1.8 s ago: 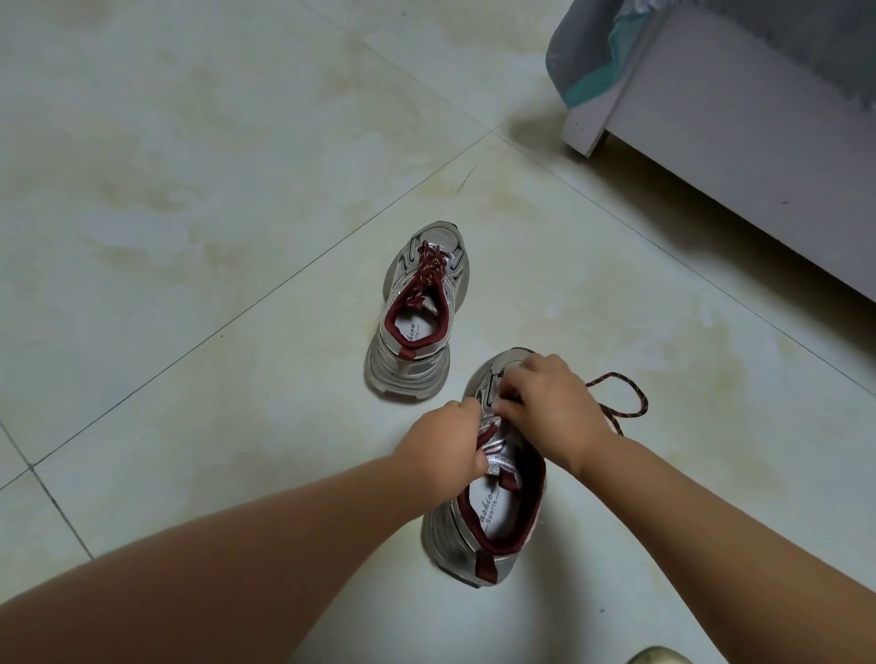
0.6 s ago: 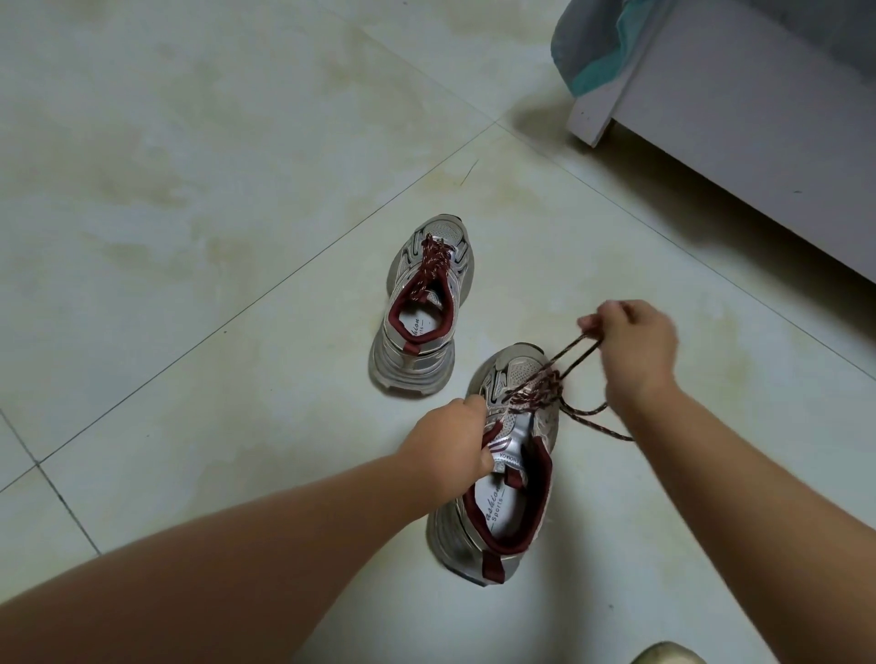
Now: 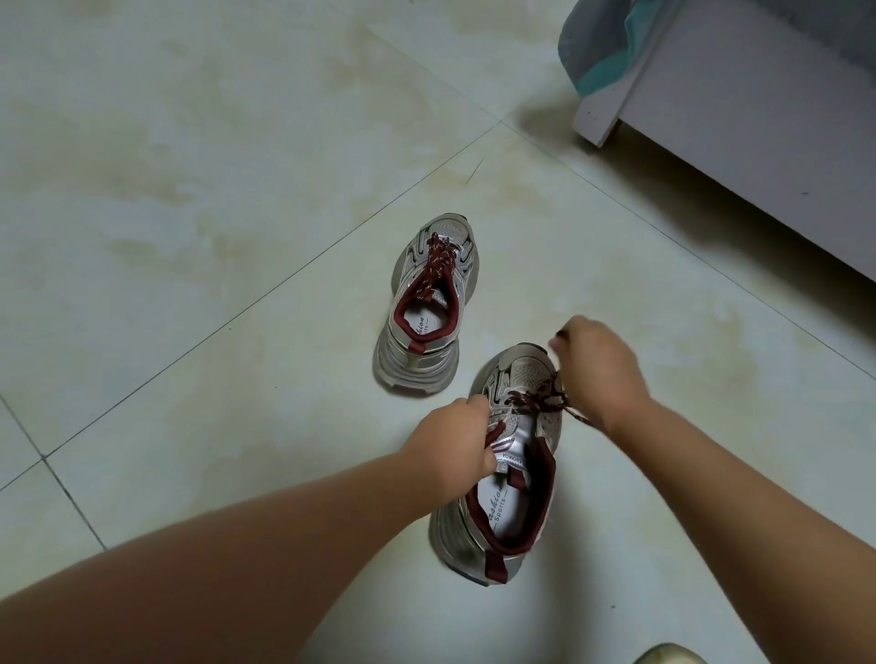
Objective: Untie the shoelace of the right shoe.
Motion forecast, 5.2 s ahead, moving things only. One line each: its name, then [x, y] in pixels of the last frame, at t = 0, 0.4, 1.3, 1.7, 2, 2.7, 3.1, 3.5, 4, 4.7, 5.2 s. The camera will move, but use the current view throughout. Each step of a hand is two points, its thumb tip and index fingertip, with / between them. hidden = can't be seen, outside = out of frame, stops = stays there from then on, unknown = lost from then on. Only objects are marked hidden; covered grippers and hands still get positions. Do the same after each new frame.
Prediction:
red speckled shoelace: [547, 398] [528, 403] [627, 404] [567, 439] [556, 417] [565, 420] [575, 472] [574, 437] [581, 461] [584, 381] [603, 406]
right hand: [555, 330]/[561, 335] [531, 349]/[541, 364] [530, 380]/[526, 368] [546, 368]/[555, 349] [551, 345]/[562, 349] [577, 341]/[593, 348] [498, 391]/[518, 373] [578, 341]/[592, 354] [511, 384]/[525, 374] [541, 405]/[559, 425] [645, 385]/[649, 399]

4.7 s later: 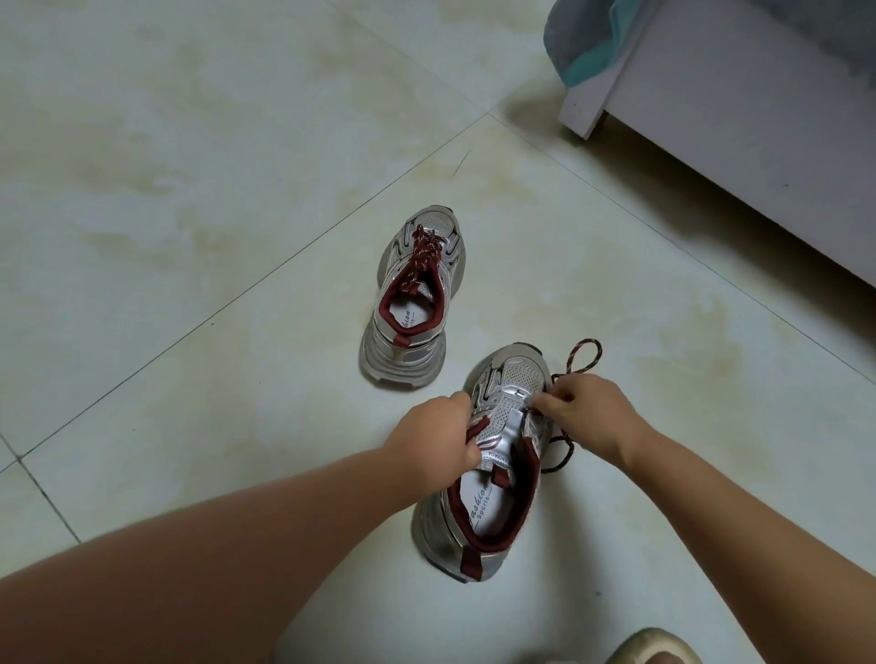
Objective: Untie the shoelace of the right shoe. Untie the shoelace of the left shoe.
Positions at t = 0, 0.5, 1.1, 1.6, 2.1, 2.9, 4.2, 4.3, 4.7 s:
silver sneaker with red lining: [489, 467] [494, 466] [488, 465] [475, 462] [482, 458] [486, 441] [518, 392] [517, 394] [520, 387]
silver sneaker with red lining: [412, 297] [412, 297] [412, 297] [412, 297] [412, 297] [412, 297] [424, 287] [418, 297] [383, 411]
red speckled shoelace: [571, 372] [588, 397] [582, 400] [614, 379] [576, 391] [608, 379] [625, 398] stops
left hand: [473, 437]/[461, 423] [476, 437]/[463, 423] [466, 434]/[457, 427] [446, 439]/[440, 439] [454, 433]/[446, 431] [452, 421]/[451, 419] [416, 339]/[418, 309] [395, 350]/[406, 330] [405, 481]/[379, 465]
right hand: [529, 397]/[546, 416] [631, 377]/[635, 390] [579, 380]/[576, 393] [632, 367]/[620, 363] [606, 353]/[598, 372] [648, 319]/[644, 330] [558, 366]/[549, 343] [564, 366]/[558, 346] [502, 376]/[489, 338]

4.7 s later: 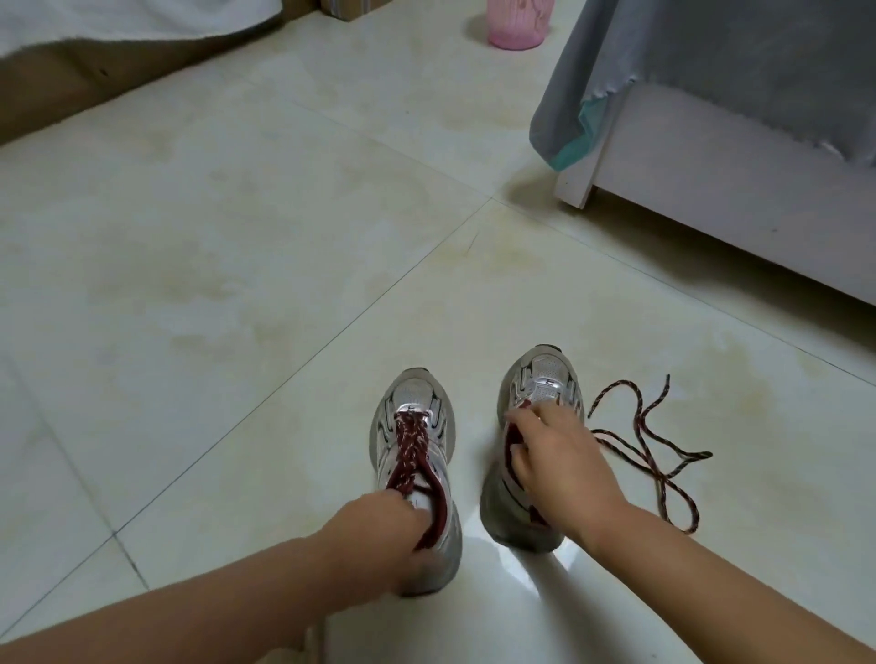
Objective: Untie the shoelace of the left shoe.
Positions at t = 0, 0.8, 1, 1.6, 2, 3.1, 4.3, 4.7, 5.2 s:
silver sneaker with red lining: [415, 472] [398, 506] [399, 504] [401, 505] [402, 506] [379, 518] [380, 515] stops
red speckled shoelace: [409, 445] [400, 445] [395, 445] [404, 452] [403, 455] [401, 456] [389, 452] [384, 451] [380, 471]
left hand: [438, 537]/[414, 524] [395, 485]/[401, 464] [396, 481]/[397, 471] [399, 493]/[411, 476] [403, 491]/[412, 480] [399, 489]/[391, 500] [388, 499]/[374, 496] [384, 489]/[379, 480] [381, 501]/[372, 494]
right hand: [516, 431]/[503, 398] [431, 402]/[416, 409] [421, 378]/[411, 391] [432, 461]/[425, 448] [435, 439]/[431, 447] [402, 499]/[405, 490] [392, 471]/[383, 462] [387, 466]/[378, 462] [379, 484]/[377, 475]

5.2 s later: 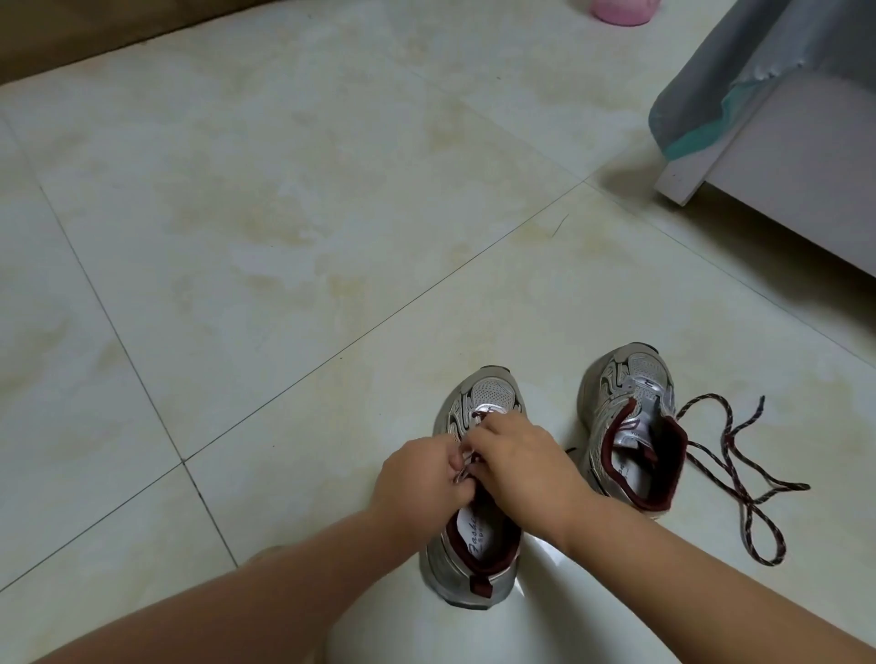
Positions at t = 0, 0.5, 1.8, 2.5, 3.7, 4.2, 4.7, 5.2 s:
red speckled shoelace: [472, 445] [474, 444] [492, 441] [486, 442] [491, 433] [491, 431] [500, 396] [477, 431]
left hand: [469, 475]/[463, 467] [471, 476]/[464, 466] [479, 479]/[463, 462] [471, 482]/[461, 463] [460, 483]/[452, 464] stops
right hand: [474, 458]/[468, 448] [464, 446]/[471, 429] [506, 453]/[521, 476] [499, 433]/[518, 444] [498, 451]/[515, 488] [545, 434]/[548, 452] [474, 437]/[464, 437] [478, 444]/[481, 445]

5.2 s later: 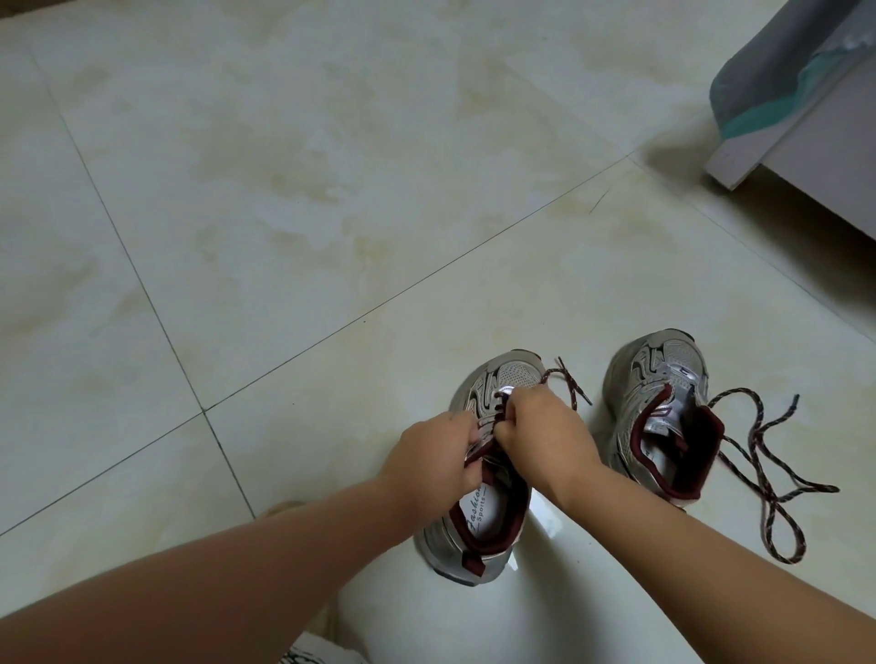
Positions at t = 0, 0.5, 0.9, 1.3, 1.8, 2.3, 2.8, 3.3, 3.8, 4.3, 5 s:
right hand: [504, 418]/[507, 418] [520, 390]/[511, 385] [525, 371]/[520, 377] [529, 349]/[520, 366] [483, 392]/[488, 402] [524, 406]/[548, 426] [529, 402]/[519, 388] [533, 393]/[539, 395] [540, 383]/[563, 409] [509, 421]/[527, 457] [573, 354]/[589, 370]

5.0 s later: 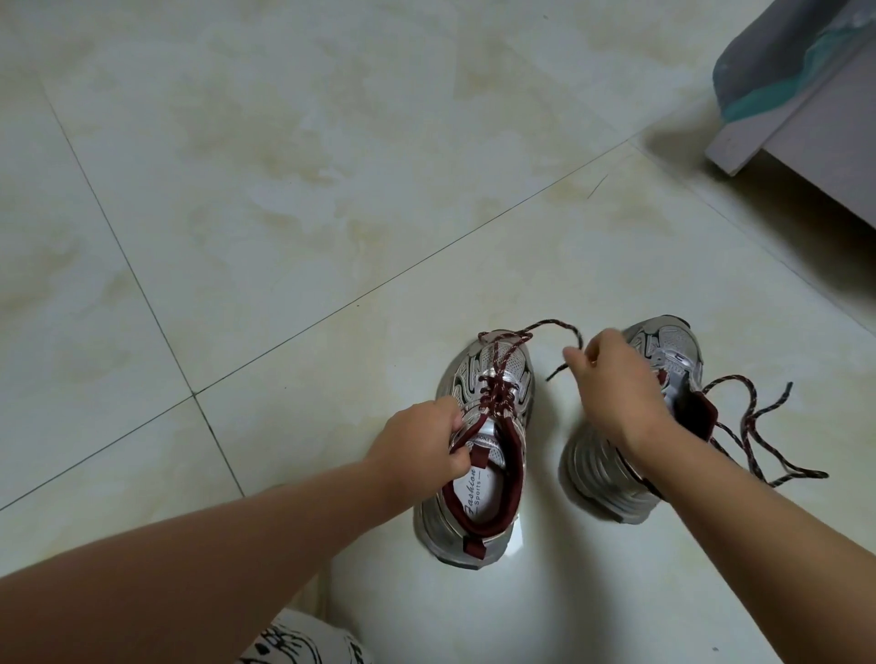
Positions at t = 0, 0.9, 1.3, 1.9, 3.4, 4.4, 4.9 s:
red speckled shoelace: [505, 376] [499, 383] [502, 384] [513, 383] [499, 391] [505, 394] [513, 397]
right hand: [569, 339]/[584, 355] [512, 405]/[515, 412] [508, 402]/[516, 420] [554, 348]/[570, 365] [511, 369]/[525, 380] [527, 358]/[526, 363] [548, 334]/[539, 343]

